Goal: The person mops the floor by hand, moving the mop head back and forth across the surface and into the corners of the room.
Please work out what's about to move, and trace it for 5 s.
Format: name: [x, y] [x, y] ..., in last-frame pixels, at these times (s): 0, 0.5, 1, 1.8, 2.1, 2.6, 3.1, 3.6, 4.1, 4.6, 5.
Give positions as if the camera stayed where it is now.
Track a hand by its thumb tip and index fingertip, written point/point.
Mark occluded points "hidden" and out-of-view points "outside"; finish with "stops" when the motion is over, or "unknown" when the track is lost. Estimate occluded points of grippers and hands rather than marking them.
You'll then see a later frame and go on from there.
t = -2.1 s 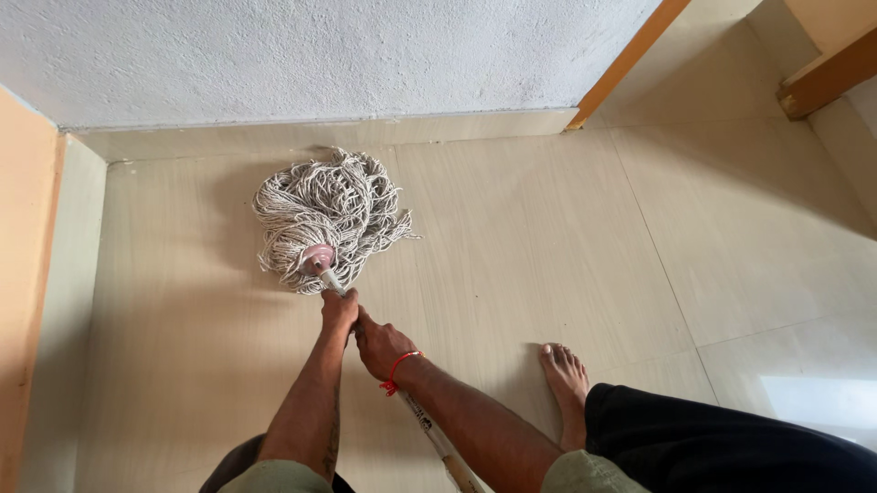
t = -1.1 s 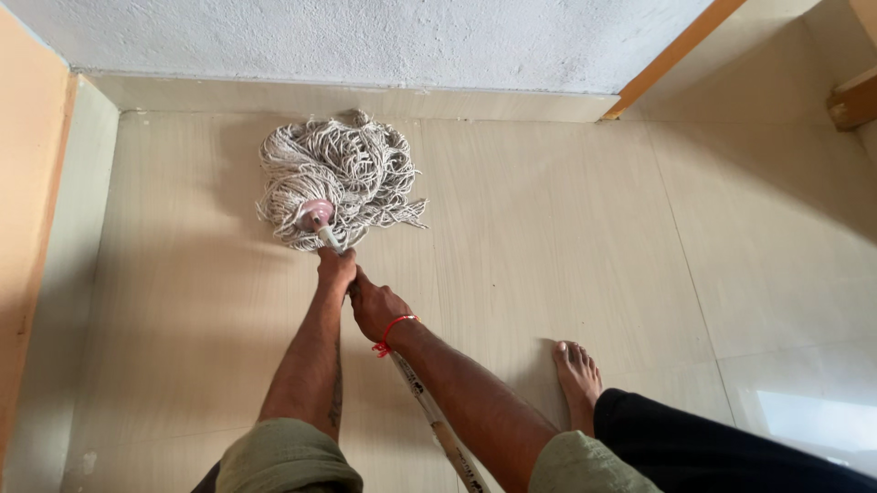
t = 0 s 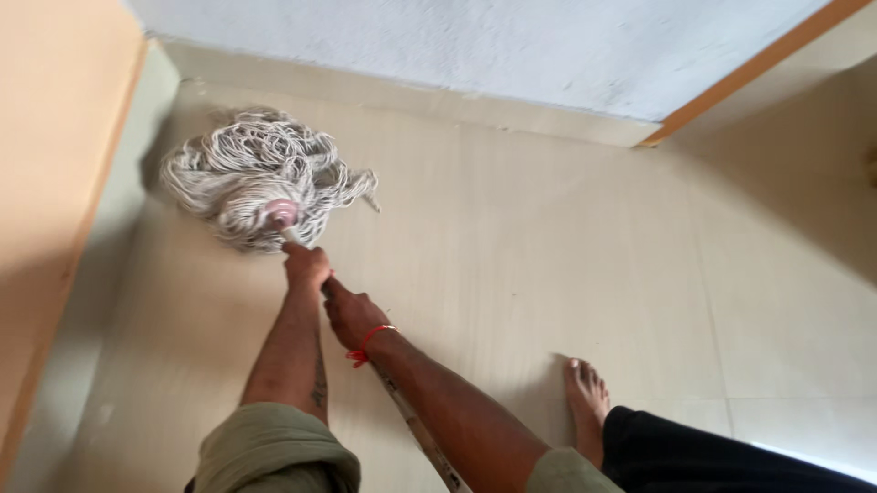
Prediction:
string mop with pink hub and long handle: [279, 215] [333, 241] [323, 238] [318, 234] [317, 237] [291, 247] [301, 248] [296, 239] [243, 296] [251, 274] [360, 242]
left hand: [314, 250]/[293, 251] [361, 283]/[337, 279] [354, 278]/[328, 278] [357, 279]/[324, 269] [351, 282]/[320, 276] [328, 289]/[295, 289] [339, 286]/[310, 287] [339, 273]/[303, 281] [291, 327]/[255, 327] [294, 311]/[253, 306] [389, 282]/[356, 273]
right hand: [329, 304]/[324, 280] [375, 337]/[370, 309] [369, 329]/[367, 321] [355, 322]/[360, 308] [344, 325]/[345, 306] [334, 324]/[340, 301] [346, 315]/[347, 300] [340, 310]/[339, 293] [292, 365]/[290, 351] [297, 348]/[298, 335] [390, 312]/[390, 314]

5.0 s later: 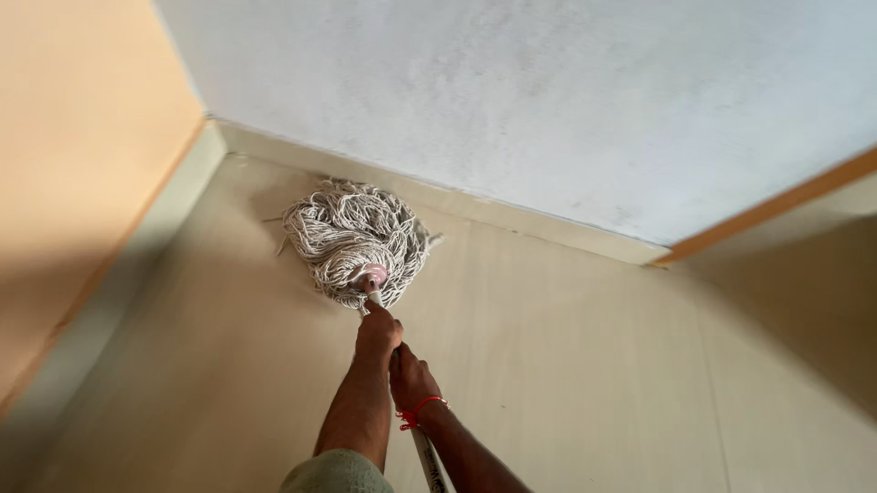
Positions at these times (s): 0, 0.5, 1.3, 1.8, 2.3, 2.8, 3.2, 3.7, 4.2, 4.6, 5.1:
string mop with pink hub and long handle: [373, 277] [414, 248] [352, 231] [354, 254] [340, 270] [409, 285] [528, 300] [493, 293] [204, 321] [220, 290] [230, 230]
left hand: [394, 321]/[363, 306] [429, 295]/[403, 288] [376, 270]/[347, 267] [382, 292]/[355, 291] [371, 309]/[344, 307] [424, 329]/[397, 319] [524, 346]/[504, 327] [499, 340]/[477, 330] [256, 351]/[230, 355] [266, 324]/[239, 325] [271, 270]/[236, 266]
right hand: [392, 350]/[391, 352] [433, 318]/[429, 299] [387, 292]/[380, 278] [397, 329]/[390, 306] [383, 363]/[379, 331] [435, 386]/[433, 351] [542, 391]/[543, 370] [516, 391]/[517, 366] [267, 416]/[264, 380] [276, 385]/[276, 355] [276, 326]/[275, 296]

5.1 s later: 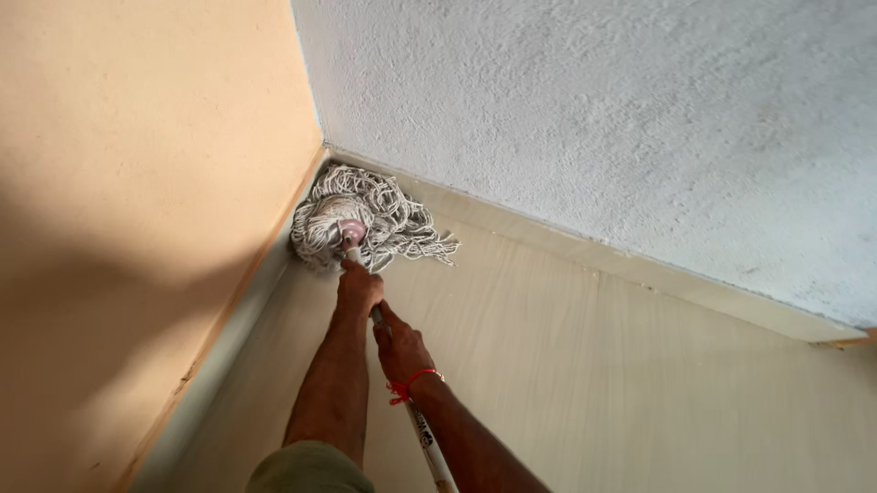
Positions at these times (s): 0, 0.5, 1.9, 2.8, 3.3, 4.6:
string mop with pink hub and long handle: [351, 234] [368, 250] [428, 269] [381, 208] [382, 260] [345, 247]
left hand: [376, 274]/[348, 266] [391, 292]/[365, 284] [448, 310]/[420, 301] [397, 246]/[365, 231] [400, 303]/[372, 294] [372, 291]/[341, 281]
right hand: [379, 326]/[381, 299] [395, 341]/[394, 311] [460, 359]/[462, 329] [409, 292]/[409, 267] [413, 356]/[416, 320] [375, 337]/[375, 305]

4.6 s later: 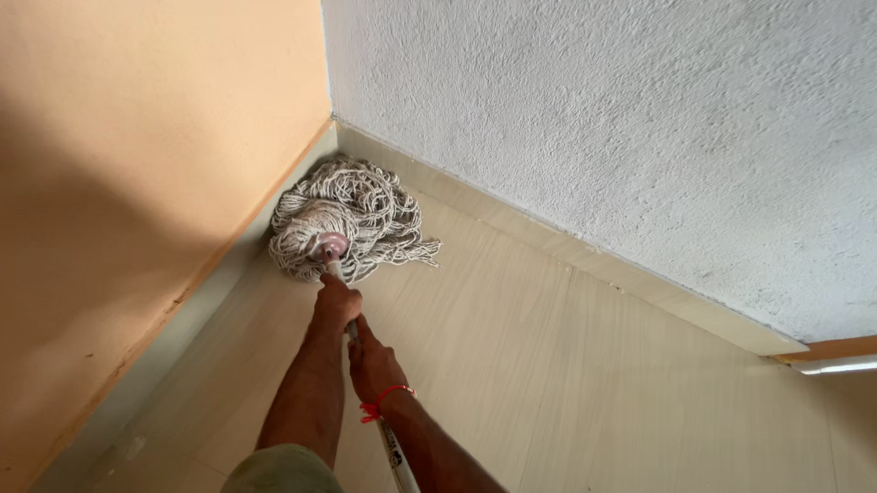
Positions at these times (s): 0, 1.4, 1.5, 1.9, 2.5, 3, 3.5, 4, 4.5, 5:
string mop with pink hub and long handle: [332, 246] [331, 318] [329, 317] [469, 307] [469, 315] [367, 309] [425, 306] [434, 327] [553, 354] [374, 332]
left hand: [354, 294]/[323, 281] [359, 345]/[332, 334] [353, 350]/[324, 333] [483, 344]/[454, 327] [476, 357]/[448, 345] [390, 346]/[364, 323] [444, 350]/[414, 337] [411, 415]/[382, 407] [533, 452]/[505, 431] [439, 430]/[414, 421]
right hand: [354, 343]/[358, 309] [360, 407]/[362, 388] [357, 409]/[359, 386] [490, 397]/[486, 371] [493, 405]/[490, 384] [402, 402]/[396, 373] [462, 381]/[457, 366] [424, 380]/[454, 346] [546, 390]/[554, 379] [375, 380]/[393, 346]

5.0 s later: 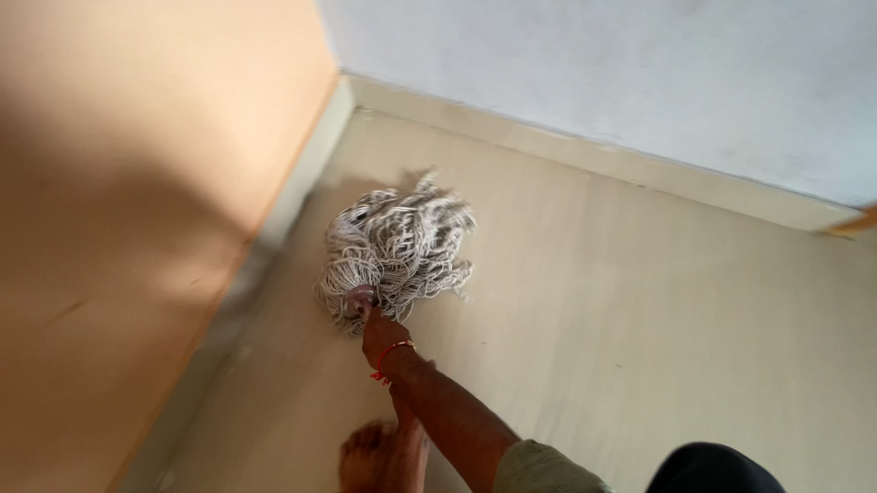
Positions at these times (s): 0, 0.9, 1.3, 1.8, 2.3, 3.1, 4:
string mop with pink hub and long handle: [364, 299] [366, 283] [377, 273] [395, 286] [384, 291] [350, 313] [464, 282]
left hand: [439, 374]/[417, 371] [432, 376]/[411, 373] [444, 360]/[424, 356] [465, 376]/[446, 370] [452, 374]/[432, 369] [422, 393]/[404, 389] [482, 329]/[481, 331]
right hand: [372, 340]/[383, 308] [371, 322]/[379, 293] [380, 300]/[392, 293] [392, 321]/[402, 287] [386, 321]/[393, 291] [356, 354]/[353, 314] [480, 355]/[477, 361]

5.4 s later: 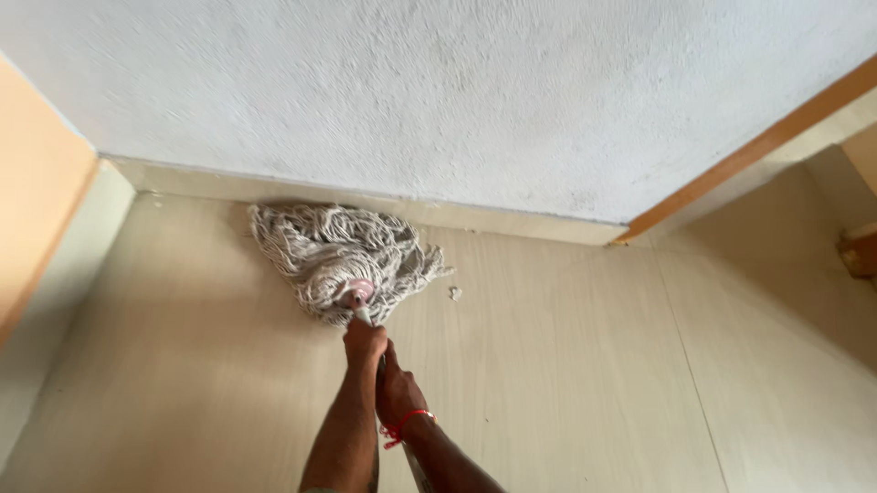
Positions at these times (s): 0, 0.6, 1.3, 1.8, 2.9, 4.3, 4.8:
string mop with pink hub and long handle: [358, 293] [265, 307] [270, 326] [315, 311] [119, 227] [198, 266] [97, 210]
left hand: [378, 328]/[362, 323] [303, 328]/[302, 340] [309, 344]/[283, 321] [354, 346]/[337, 324] [175, 253]/[141, 228] [241, 291]/[213, 276] [156, 244]/[116, 219]
right hand: [378, 373]/[393, 338] [293, 383]/[296, 343] [307, 410]/[303, 378] [341, 418]/[346, 384] [183, 309]/[180, 281] [248, 343]/[246, 317] [157, 294]/[156, 267]

